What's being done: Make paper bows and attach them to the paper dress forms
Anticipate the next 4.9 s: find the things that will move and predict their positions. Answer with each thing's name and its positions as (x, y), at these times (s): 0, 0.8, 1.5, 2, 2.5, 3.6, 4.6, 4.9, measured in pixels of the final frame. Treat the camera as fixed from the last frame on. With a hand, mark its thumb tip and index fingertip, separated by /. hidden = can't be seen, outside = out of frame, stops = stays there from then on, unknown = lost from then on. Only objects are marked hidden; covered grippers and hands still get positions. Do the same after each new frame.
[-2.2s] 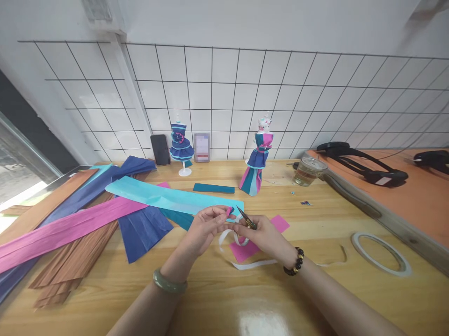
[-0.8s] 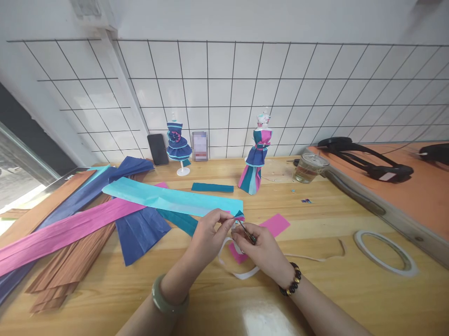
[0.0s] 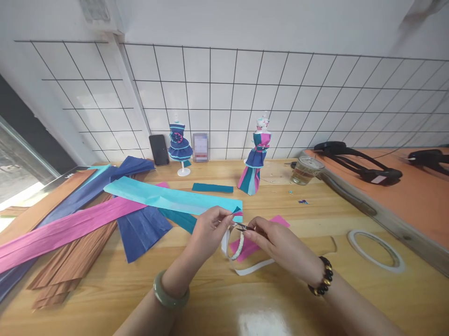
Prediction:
small black thread snips: (244, 228) (241, 234) (247, 235) (246, 238) (258, 237) (244, 216) (308, 206) (305, 204)
long white tape strip: (240, 264) (234, 269) (226, 262) (223, 270) (240, 266) (241, 262) (297, 210) (296, 209)
small pink and teal paper bow: (236, 214) (239, 220) (237, 214) (237, 213) (230, 208) (220, 202) stops
left hand: (232, 218)/(232, 220) (238, 222)/(237, 224) (235, 218)/(235, 220) (234, 217)/(235, 220) (229, 212)/(228, 215) (222, 205)/(219, 208) stops
right hand: (247, 230)/(250, 238) (241, 234)/(252, 243) (245, 237)/(251, 241) (246, 243)/(252, 246) (245, 237)/(249, 242) (234, 226)/(244, 227) (312, 213)/(313, 208) (299, 208)/(298, 206)

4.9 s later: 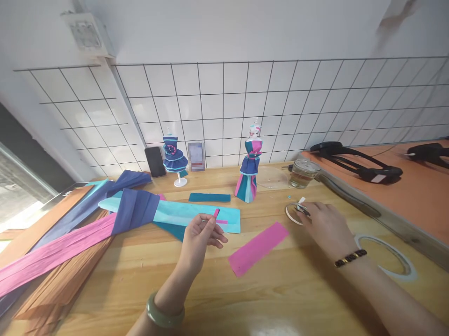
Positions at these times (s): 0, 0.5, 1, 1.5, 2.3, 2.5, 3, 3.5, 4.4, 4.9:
long white tape strip: (294, 216) (310, 220) stops
small pink and teal paper bow: (215, 216) (218, 217) (221, 217) (222, 219) (238, 230) (239, 233) (242, 233) (241, 235) (230, 225) (228, 223)
left hand: (215, 217)/(215, 223) (218, 219)/(216, 223) (221, 218)/(218, 224) (221, 219)/(221, 223) (233, 236)/(236, 240) (235, 236)/(240, 239) (236, 238)/(240, 238) (235, 241)/(238, 238) (223, 232)/(229, 232) (224, 231)/(228, 227)
right hand: (298, 215)/(297, 212) (231, 242)/(229, 235) (239, 238)/(233, 241) (242, 238)/(238, 246) (242, 233)/(243, 209) (243, 232)/(245, 208) (244, 233)/(247, 210) (241, 236)/(246, 211) (238, 247)/(229, 234) (239, 256)/(231, 239)

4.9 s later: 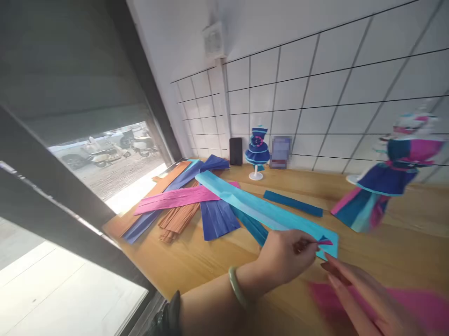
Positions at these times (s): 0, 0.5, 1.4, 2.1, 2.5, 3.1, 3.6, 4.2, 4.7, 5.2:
small pink and teal paper bow: (323, 242) (326, 242) (336, 253) (341, 254) (339, 256) (338, 253) (334, 248) (336, 254) (335, 259) (335, 258)
left hand: (316, 248)/(322, 246) (321, 247)/(325, 248) (330, 254)/(333, 260) (334, 257)/(337, 262) (335, 251)/(343, 264) (334, 253)/(335, 263) (327, 246)/(327, 258) (328, 250)/(328, 264) (331, 256)/(326, 271) (333, 256)/(327, 269)
right hand: (336, 290)/(326, 263) (337, 276)/(341, 273) (342, 259)/(335, 262) (345, 257)/(339, 264) (347, 257)/(342, 266) (344, 255)/(336, 264) (342, 257)/(332, 255) (346, 258)/(339, 271) (341, 262)/(333, 272) (339, 261)/(338, 275)

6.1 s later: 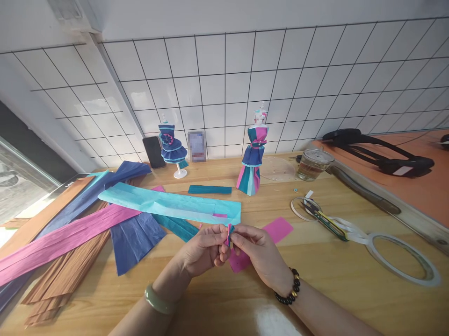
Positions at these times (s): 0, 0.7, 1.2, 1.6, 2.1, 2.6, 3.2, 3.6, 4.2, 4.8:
right hand: (231, 234)/(228, 244) (234, 232)/(231, 229) (235, 236)/(232, 239) (234, 232)/(231, 227) (234, 231)/(228, 224) (238, 224)/(236, 233) (236, 228)/(238, 238) (235, 230)/(237, 239) (236, 237)/(231, 230) (236, 231)/(236, 231)

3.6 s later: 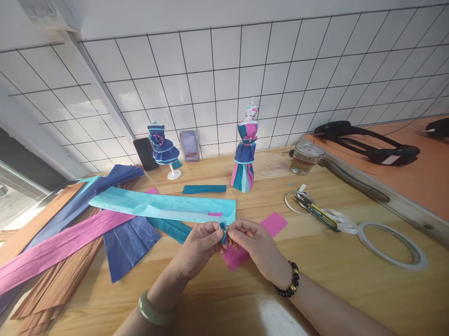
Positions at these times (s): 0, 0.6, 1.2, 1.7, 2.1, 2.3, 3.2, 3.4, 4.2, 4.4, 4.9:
small pink and teal paper bow: (224, 233) (224, 239) (224, 234) (224, 247) (222, 232) (224, 232) (227, 228) (227, 228) (224, 225) (225, 227) (226, 231)
left hand: (224, 231)/(224, 238) (225, 237)/(223, 245) (224, 233)/(224, 238) (224, 245)/(225, 252) (221, 230)/(220, 239) (224, 229)/(222, 235) (216, 224)/(223, 227) (220, 225)/(228, 229) (220, 231)/(226, 234) (222, 232)/(228, 236) (223, 231)/(231, 236)
right hand: (227, 229)/(230, 238) (228, 236)/(224, 230) (229, 230)/(229, 230) (231, 246)/(226, 240) (228, 230)/(228, 243) (227, 231)/(226, 236) (231, 227)/(233, 237) (230, 227)/(232, 237) (227, 231)/(228, 209) (229, 230)/(228, 209) (233, 229)/(231, 210)

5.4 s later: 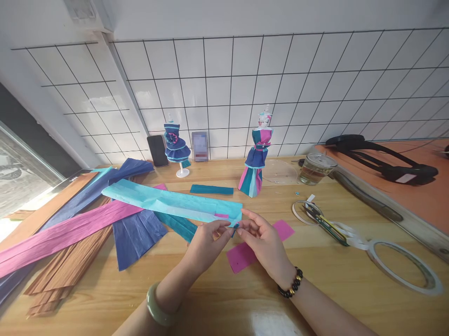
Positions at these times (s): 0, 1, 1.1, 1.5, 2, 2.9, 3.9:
left hand: (232, 230)/(235, 227) (233, 232)/(234, 235) (233, 231)/(233, 236) (224, 227)/(229, 226) (230, 231)/(235, 228) (233, 234)/(237, 233) (232, 233)/(234, 232)

